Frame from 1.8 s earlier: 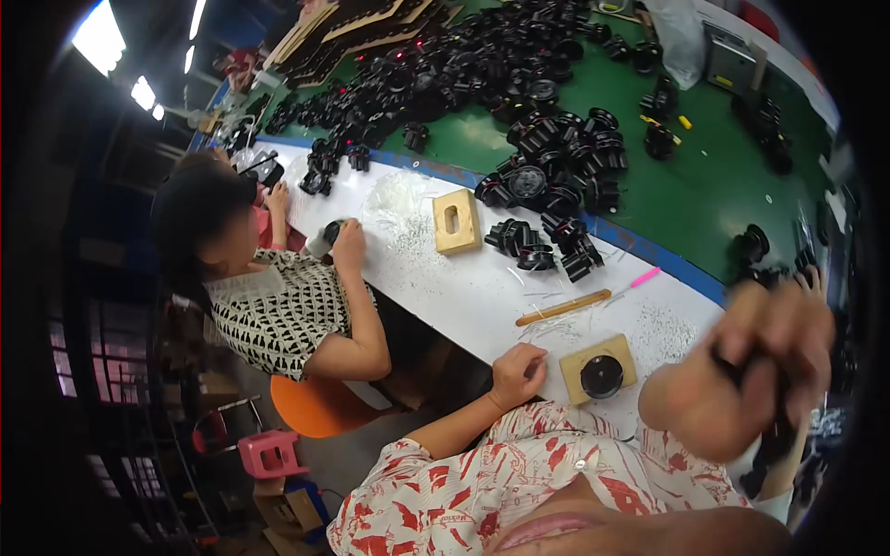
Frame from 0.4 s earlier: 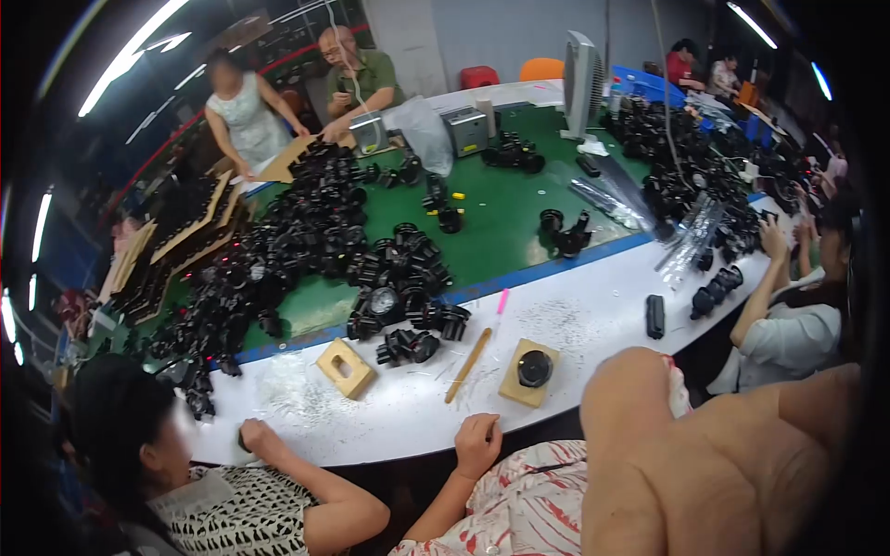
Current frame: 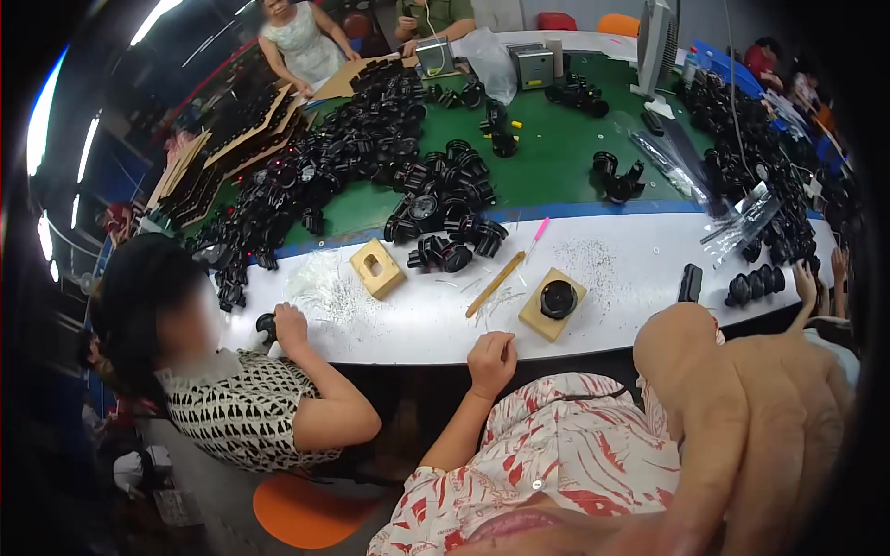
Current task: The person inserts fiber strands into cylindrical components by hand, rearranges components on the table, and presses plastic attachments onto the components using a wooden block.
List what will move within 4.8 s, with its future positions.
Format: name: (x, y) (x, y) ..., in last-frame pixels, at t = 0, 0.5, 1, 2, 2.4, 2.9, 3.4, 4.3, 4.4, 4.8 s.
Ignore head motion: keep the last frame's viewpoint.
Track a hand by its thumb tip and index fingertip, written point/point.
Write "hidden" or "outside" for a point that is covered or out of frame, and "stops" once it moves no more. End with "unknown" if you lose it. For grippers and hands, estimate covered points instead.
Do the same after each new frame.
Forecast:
small black hand tool: hidden (763, 342) (755, 403) (654, 304) (598, 307) (583, 304) (581, 299) (579, 286) (580, 295) hidden
left hand: (509, 342)/(510, 336) (505, 352)/(502, 338) (721, 546)/(734, 524) (562, 327)/(538, 284) (570, 318)/(551, 275) stops

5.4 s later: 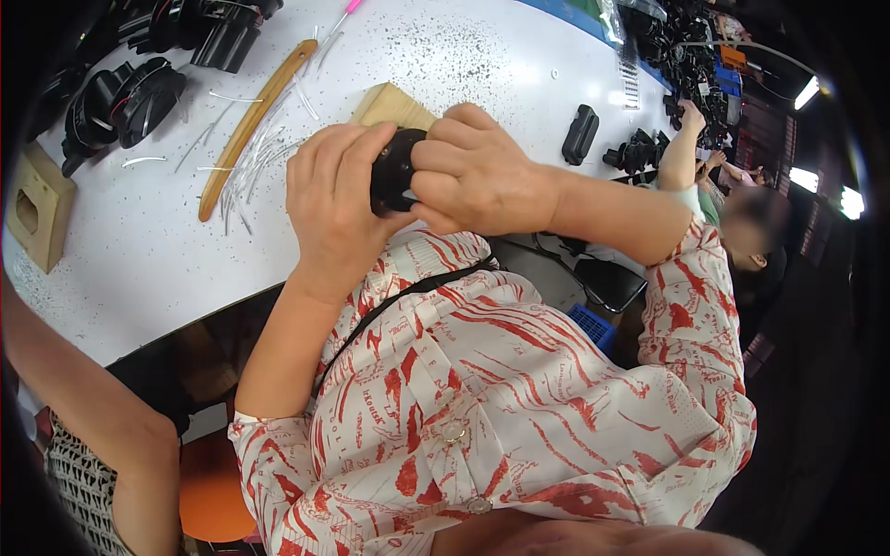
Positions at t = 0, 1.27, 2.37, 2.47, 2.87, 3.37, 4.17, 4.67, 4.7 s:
small black hand tool: hidden outside (493, 144) (479, 165) (446, 190) (448, 184) (422, 148) hidden hidden
black cylindrical component: (398, 171) outside hidden hidden hidden hidden hidden hidden hidden
black cylindrical component: (228, 33) (234, 25) (382, 165) (385, 166) (382, 167) (394, 171) stops
left hand: (417, 191)/(390, 128) (202, 13)/outside (405, 199)/(406, 152) (401, 209)/(405, 152) (397, 205)/(393, 124) (400, 199)/(391, 128) stops
right hand: (425, 203)/(438, 189) outside (494, 155)/(476, 156) (479, 186)/(469, 175) (422, 228)/(460, 195) (418, 217)/(461, 195) (419, 194)/(447, 150) (442, 203)/(451, 192) (440, 204)/(448, 193)

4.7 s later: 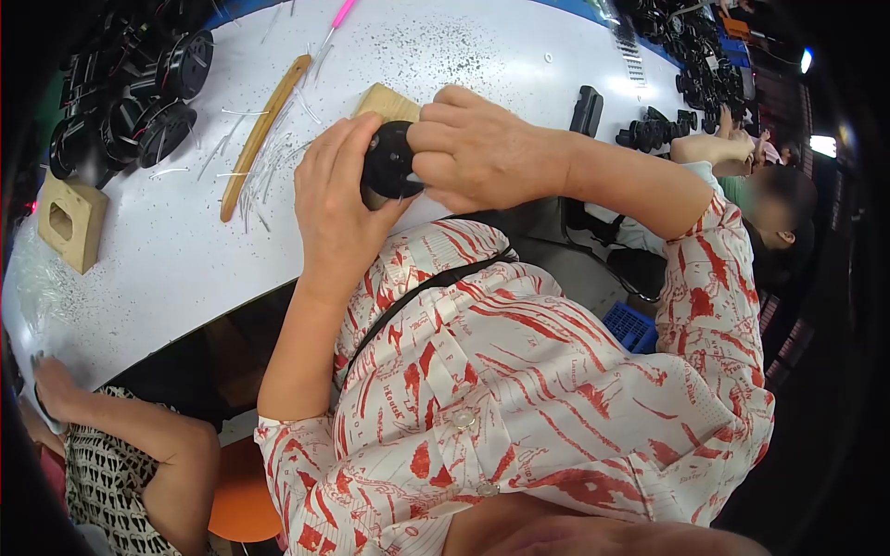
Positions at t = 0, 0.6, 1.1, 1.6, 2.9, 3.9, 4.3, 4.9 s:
small black hand tool: hidden hidden (465, 122) (566, 18) (513, 111) (430, 157) (399, 139) hidden
black cylindrical component: (392, 160) (375, 174) (412, 159) outside hidden hidden hidden hidden
black cylindrical component: (164, 132) (164, 132) (164, 132) (164, 132) (400, 157) (396, 161) (391, 163) (385, 162)
left hand: (404, 187)/(378, 120) (399, 182)/(374, 120) (413, 188)/(394, 113) (203, 125)/(139, 118) (400, 191)/(373, 114) (400, 188)/(372, 123) stops
right hand: (439, 188)/(442, 174) (390, 176)/(396, 161) (426, 146)/(438, 138) outside (500, 97)/(485, 104) (403, 189)/(446, 168) (400, 177)/(422, 134) (426, 192)/(429, 174)

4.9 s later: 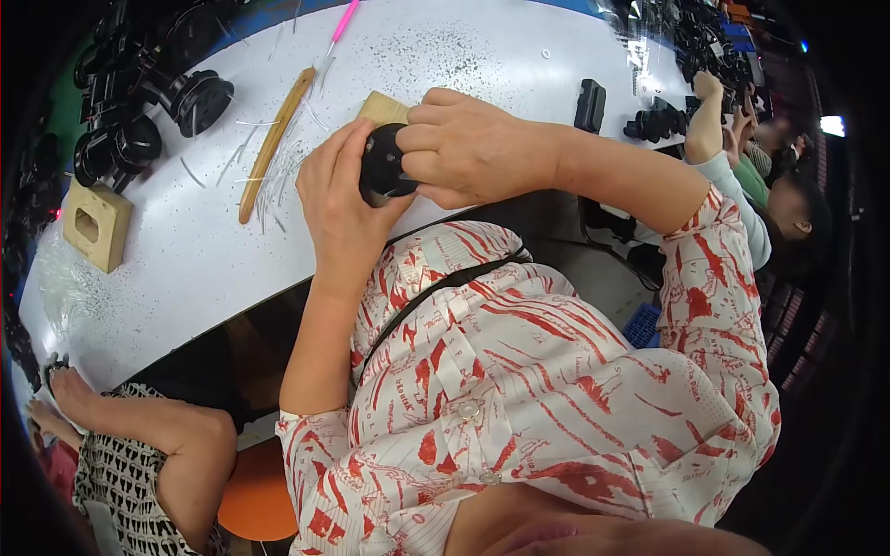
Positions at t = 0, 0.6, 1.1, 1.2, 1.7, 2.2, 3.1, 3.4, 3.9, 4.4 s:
small black hand tool: hidden hidden (469, 115) (498, 99) (538, 33) (528, 78) (441, 170) (425, 170) (401, 143) (435, 161)
black cylindrical component: (388, 161) (371, 173) (422, 154) (438, 113) (529, 1) stops
black cylindrical component: (199, 101) (199, 101) (199, 101) (199, 101) (199, 101) (338, 121) (382, 168) stops
left hand: (408, 187)/(374, 125) (405, 182)/(368, 125) (436, 182)/(401, 106) (423, 171)/(369, 85) (249, 99)/(161, 104) (339, 145)/(261, 77) (385, 204)/(367, 125) (399, 197)/(369, 126) (403, 188)/(371, 124) (402, 197)/(372, 126)
right hand: (432, 189)/(432, 171) (377, 177)/(387, 161) (439, 129)/(442, 129) (464, 92)/(458, 100) outside/(537, 16) (518, 48)/(514, 63) (433, 204)/(455, 179) (405, 213)/(441, 181) (393, 184)/(420, 140) (433, 179)/(446, 151)

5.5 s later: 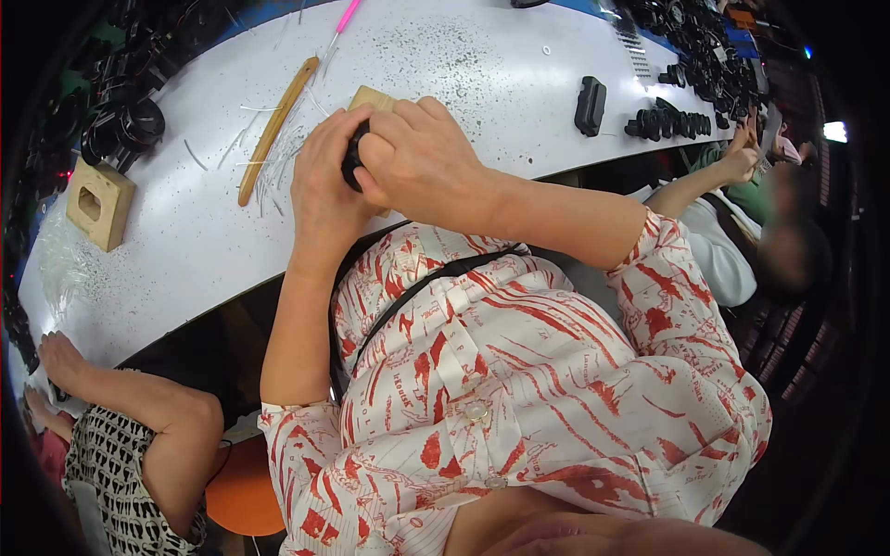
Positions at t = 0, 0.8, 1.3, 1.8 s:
right hand: (364, 173)/(377, 158) (370, 184)/(380, 167) (384, 189)/(395, 171) (389, 137)/(389, 116)

